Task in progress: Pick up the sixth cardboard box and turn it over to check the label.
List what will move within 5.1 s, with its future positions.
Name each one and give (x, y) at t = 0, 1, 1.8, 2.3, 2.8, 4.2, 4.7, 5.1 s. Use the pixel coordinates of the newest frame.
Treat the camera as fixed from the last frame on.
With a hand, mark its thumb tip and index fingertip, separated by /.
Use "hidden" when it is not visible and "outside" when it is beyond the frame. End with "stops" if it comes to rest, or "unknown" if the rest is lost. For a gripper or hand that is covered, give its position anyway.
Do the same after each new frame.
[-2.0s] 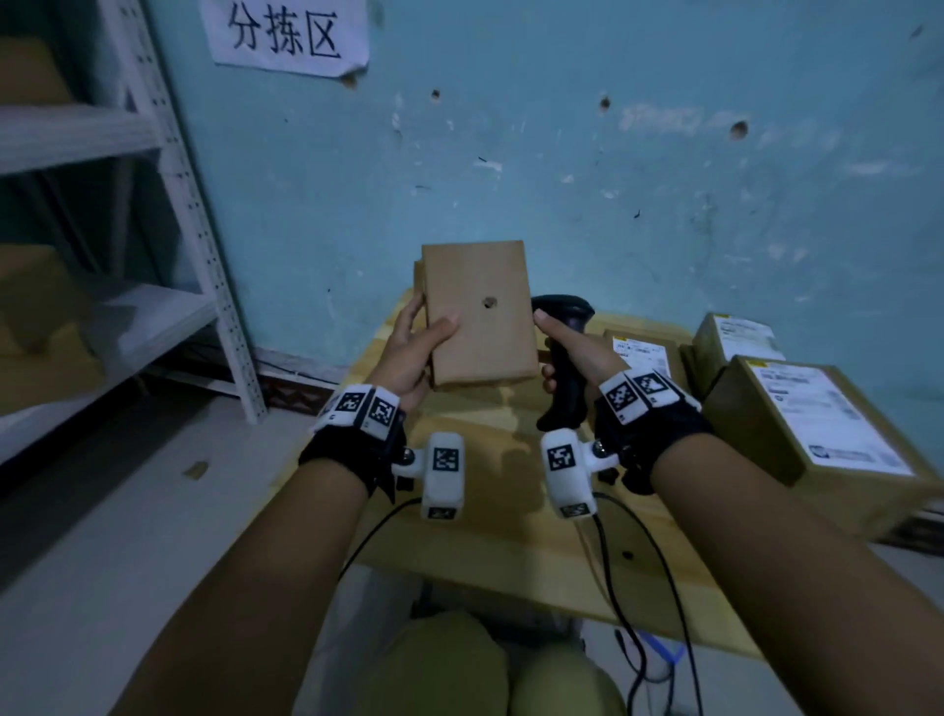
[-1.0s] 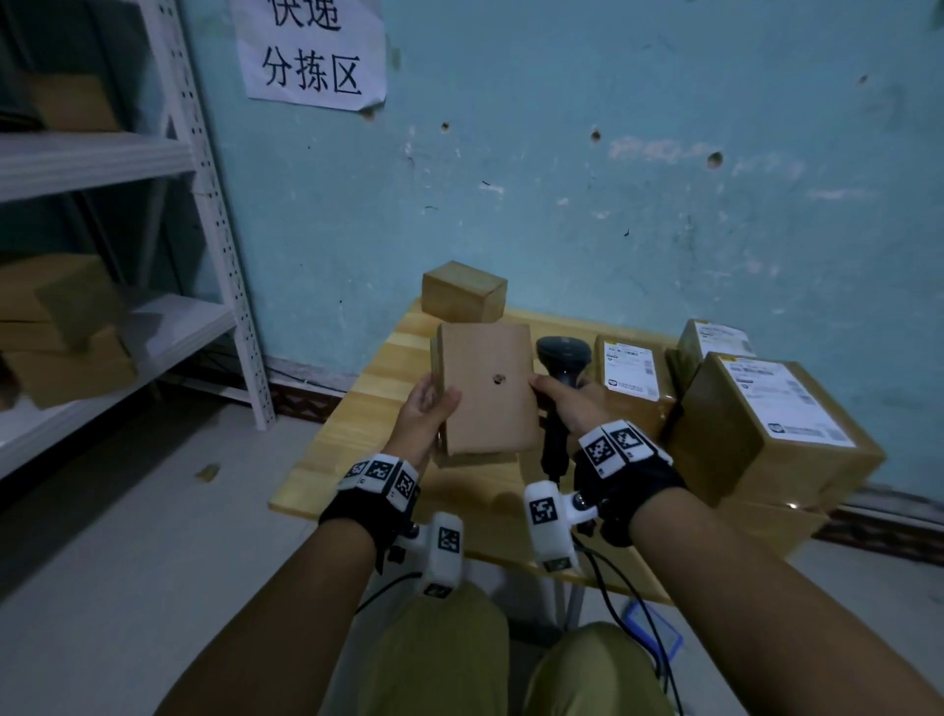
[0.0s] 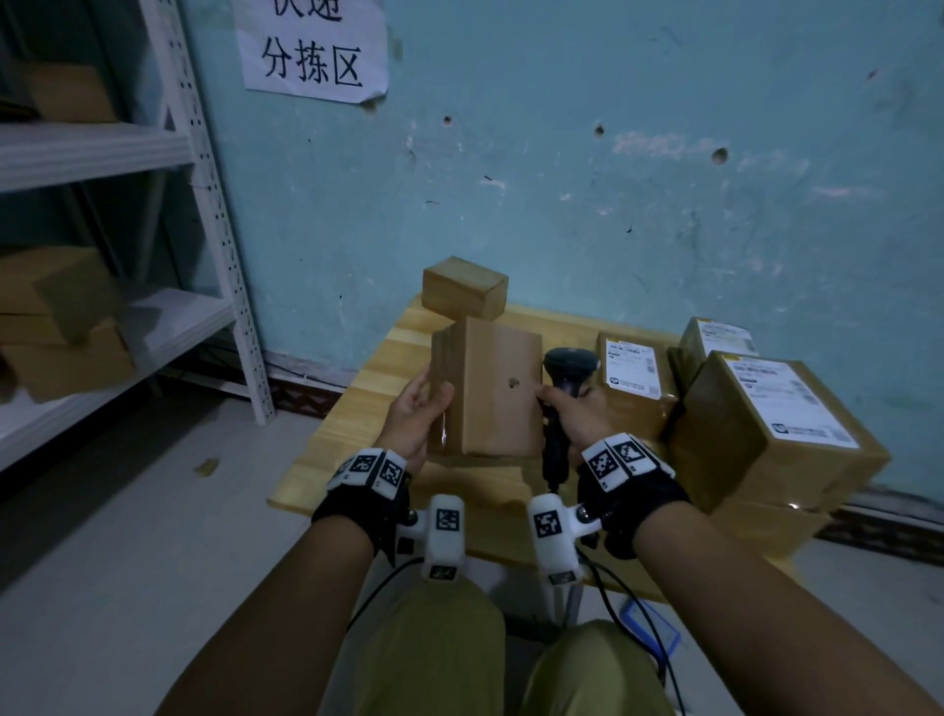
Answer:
cardboard box with yellow-marked white label: (488, 391) (502, 406) (498, 384) (499, 381) (489, 373) (499, 378) (498, 376) (487, 377)
left hand: (448, 390)/(441, 370) (501, 430)/(486, 390) (467, 345)/(482, 370) (461, 376)/(463, 374) (466, 373)/(463, 372) (466, 375)/(494, 380) (485, 378)/(466, 377) (478, 410)/(445, 374)
right hand: (529, 391)/(551, 389) (551, 387)/(549, 378) (531, 382)/(544, 379) (546, 386)/(559, 381) (535, 388)/(554, 391) (550, 375)/(554, 379) (531, 371)/(532, 389) (529, 370)/(525, 392)

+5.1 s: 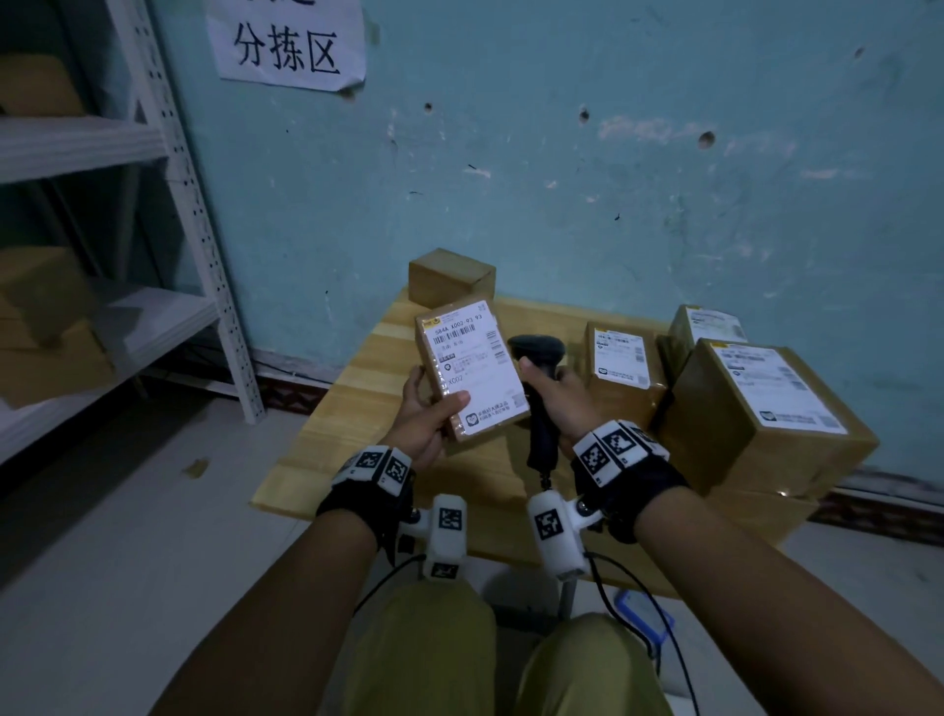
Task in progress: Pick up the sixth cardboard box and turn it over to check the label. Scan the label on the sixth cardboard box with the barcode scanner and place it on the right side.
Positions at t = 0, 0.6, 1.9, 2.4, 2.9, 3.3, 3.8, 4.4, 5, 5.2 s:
cardboard box with yellow-marked white label: (472, 371) (468, 380) (458, 361) (457, 360) (457, 361) (456, 362) (464, 364) (579, 426) (610, 445) (611, 447)
black handheld barcode scanner: (541, 393) (531, 390) (553, 373) (542, 370) (541, 376) (534, 377) (553, 376) (650, 430) (674, 449) (672, 446)
left hand: (463, 405)/(430, 369) (455, 421)/(425, 373) (469, 392)/(430, 377) (470, 395)/(429, 380) (471, 392)/(432, 379) (473, 390)/(435, 378) (459, 374)/(444, 379) (556, 421)/(578, 431) (597, 424)/(617, 455) (600, 420)/(617, 448)
right hand: (514, 362)/(511, 385) (504, 361)/(510, 371) (567, 314)/(518, 378) (557, 311)/(521, 390) (552, 319)/(512, 391) (545, 318)/(512, 392) (531, 337)/(530, 375) (620, 396)/(623, 415) (643, 420)/(651, 430) (641, 419)/(648, 428)

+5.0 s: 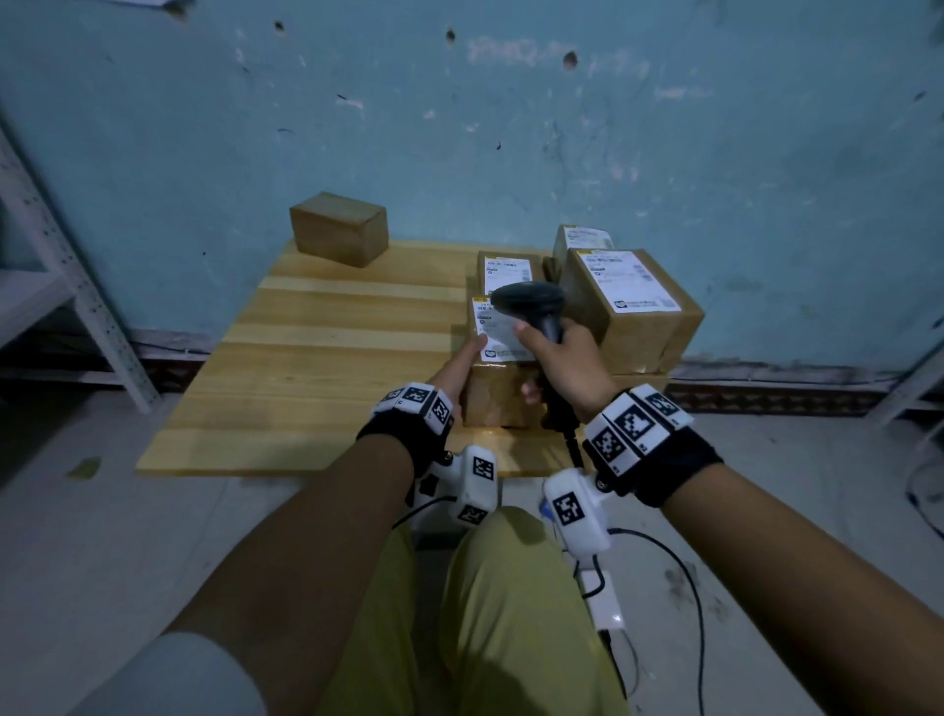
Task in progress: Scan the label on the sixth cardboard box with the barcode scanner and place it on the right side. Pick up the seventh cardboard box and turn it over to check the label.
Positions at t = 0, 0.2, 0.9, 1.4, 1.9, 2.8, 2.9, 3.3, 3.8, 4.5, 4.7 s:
cardboard box with yellow-marked white label: (503, 359) (504, 361) (517, 360) (540, 338) stops
cardboard box with blue-marked white label: (339, 229) (339, 229) (339, 229) (339, 229) (339, 229) (339, 222) (340, 223) (341, 225) (334, 242) (346, 288) (351, 288)
black handheld barcode scanner: (543, 343) (541, 341) (557, 346) (492, 325) (406, 246) (414, 274) (415, 275) (418, 278) (419, 270) (400, 267) (405, 270)
left hand: (484, 338)/(505, 363) (486, 334)/(506, 358) (526, 338)/(514, 369) (435, 318)/(436, 337) (290, 290)/(300, 306) (361, 241)/(342, 198) (366, 240)/(348, 203) (373, 231)/(354, 223) (348, 247)/(334, 237) (342, 285)/(318, 295) (332, 279)/(331, 288)
right hand: (513, 320)/(524, 330) (512, 319)/(521, 329) (527, 322)/(532, 335) (458, 295)/(472, 321) (372, 222)/(388, 250) (399, 264)/(406, 277) (400, 264)/(409, 276) (403, 263)/(418, 276) (405, 255)/(413, 270) (363, 277)/(396, 271) (371, 277)/(405, 273)

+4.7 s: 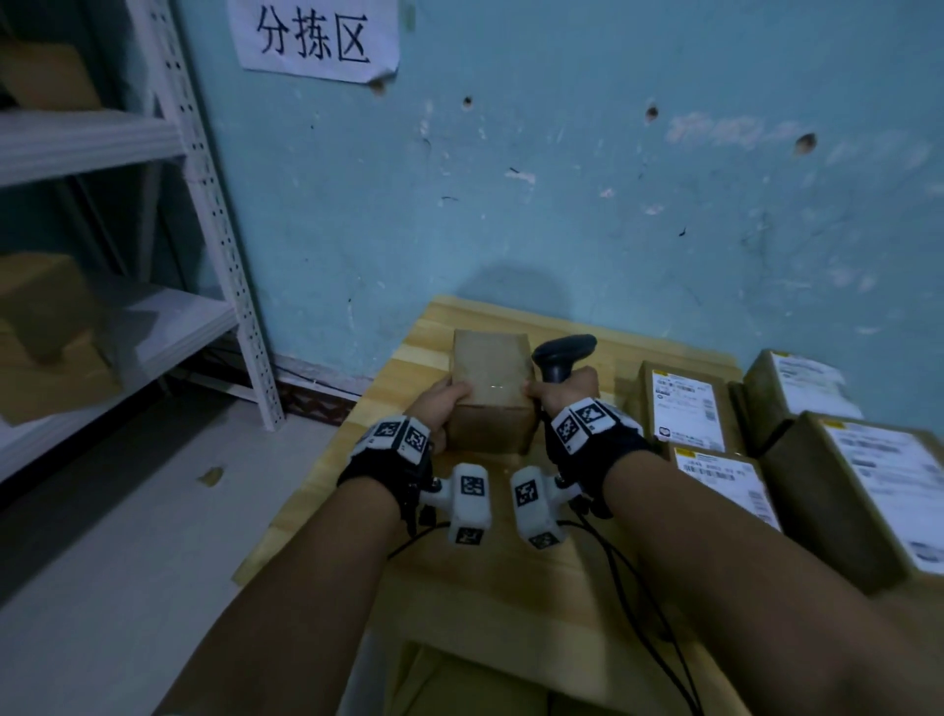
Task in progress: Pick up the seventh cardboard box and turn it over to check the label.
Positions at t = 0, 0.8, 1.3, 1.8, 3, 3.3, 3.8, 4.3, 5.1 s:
cardboard box with blue-marked white label: (491, 390) (500, 388) (492, 385) (494, 397) (515, 388) (519, 385) (525, 381) (495, 386) (497, 383)
black handheld barcode scanner: (558, 379) (577, 398) (574, 421) (563, 434) (587, 420) (591, 422) (594, 409) (573, 411) (566, 426)
left hand: (476, 383)/(470, 385) (483, 453)/(460, 381) (480, 410)/(445, 387) (468, 370)/(470, 387) (522, 432)/(442, 354) (509, 403)/(474, 367) (518, 435)/(468, 343) (522, 386)/(440, 364) (481, 374)/(460, 368)
right hand: (518, 384)/(555, 380) (557, 397)/(582, 390) (549, 418)/(557, 413) (529, 405)/(546, 417) (562, 384)/(581, 400) (565, 386)/(581, 402) (583, 394)/(579, 385) (553, 396)/(560, 386) (542, 404)/(573, 402)

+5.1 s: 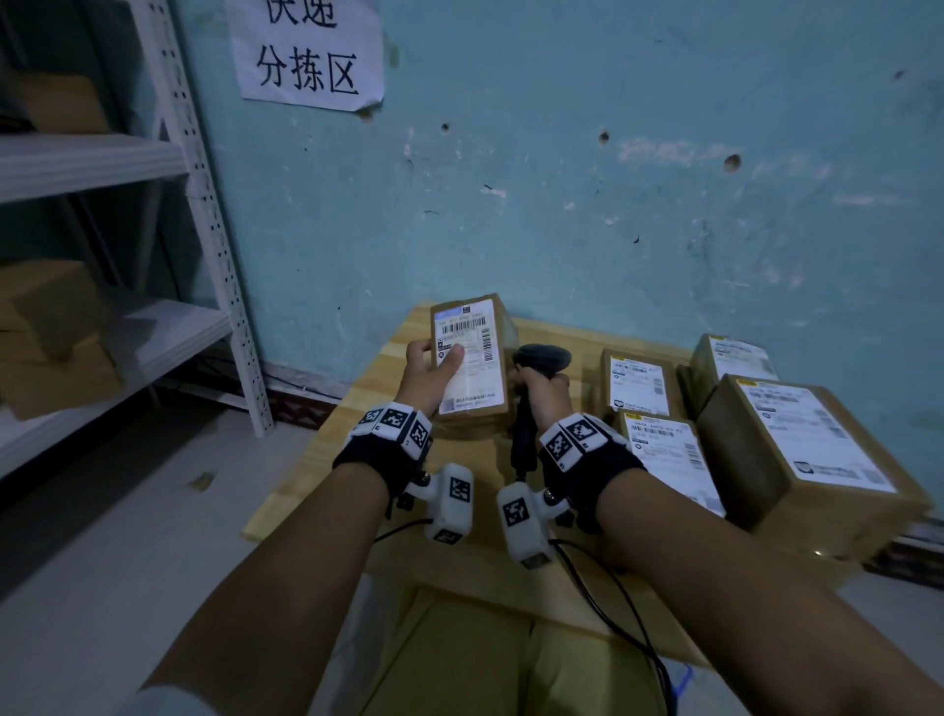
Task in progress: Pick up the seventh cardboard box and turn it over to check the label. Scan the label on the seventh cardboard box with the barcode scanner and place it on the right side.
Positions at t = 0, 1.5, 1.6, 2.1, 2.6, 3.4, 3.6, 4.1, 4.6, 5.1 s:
cardboard box with blue-marked white label: (472, 360) (462, 382) (461, 383) (450, 373) stops
black handheld barcode scanner: (533, 399) (523, 399) (524, 399) (530, 376) (515, 379) (504, 389) (505, 389) (505, 392) (517, 388) (521, 390)
left hand: (459, 353)/(441, 351) (450, 401)/(425, 380) (452, 402)/(422, 382) (452, 398)/(404, 378) stops
right hand: (511, 378)/(539, 380) (504, 387)/(512, 383) (504, 386)/(510, 383) (516, 341)/(516, 364) (518, 315)/(496, 380) (505, 325)/(483, 390) (506, 326)/(483, 393) (507, 329)/(484, 398) (517, 321)/(484, 378) (524, 321)/(490, 381)

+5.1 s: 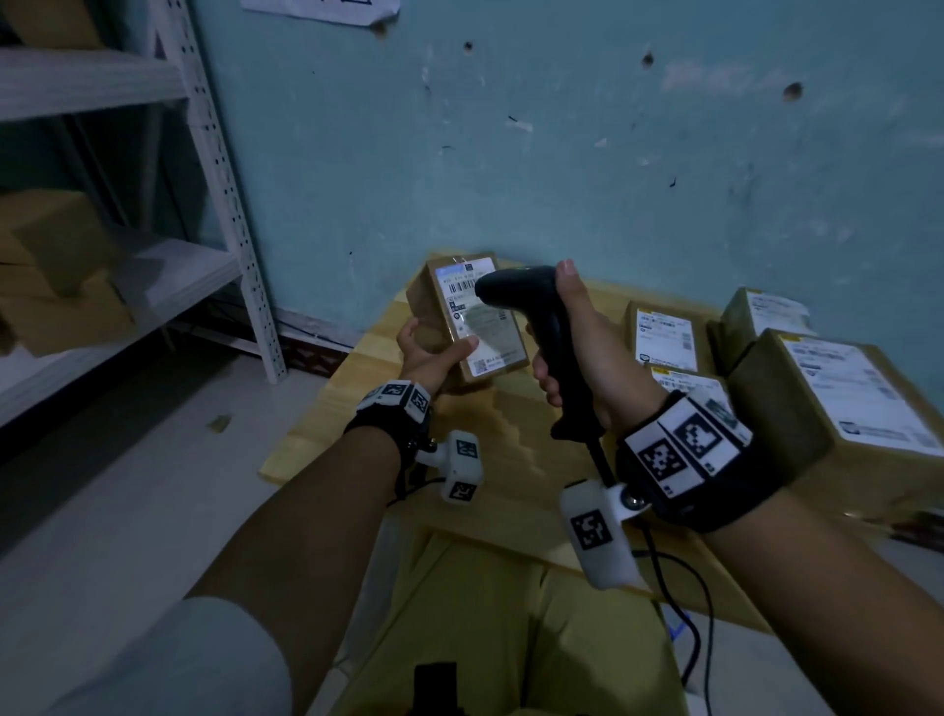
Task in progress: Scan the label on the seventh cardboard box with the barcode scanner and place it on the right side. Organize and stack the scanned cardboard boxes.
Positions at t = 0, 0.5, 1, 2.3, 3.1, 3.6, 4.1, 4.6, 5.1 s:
cardboard box with blue-marked white label: (468, 319) (493, 336) (557, 356) (562, 355) (562, 355) (560, 345) (517, 308) (468, 254) (449, 231)
black handheld barcode scanner: (552, 337) (572, 344) (598, 362) (438, 379) (427, 392) (424, 422) (422, 452) stops
left hand: (475, 346)/(418, 329) (491, 317)/(480, 337) (551, 324)/(552, 352) (446, 362)/(443, 346) (430, 382)/(411, 346) (546, 331)/(540, 301) (502, 296)/(502, 282) (452, 243)/(449, 234) (432, 218)/(429, 226)
right hand: (559, 259)/(518, 325) (540, 307)/(547, 323) (586, 329)/(586, 347) (431, 428)/(457, 406) (421, 439)/(450, 405) (546, 334)/(574, 324) (497, 319)/(528, 284) (454, 253)/(479, 241) (435, 229)/(458, 211)

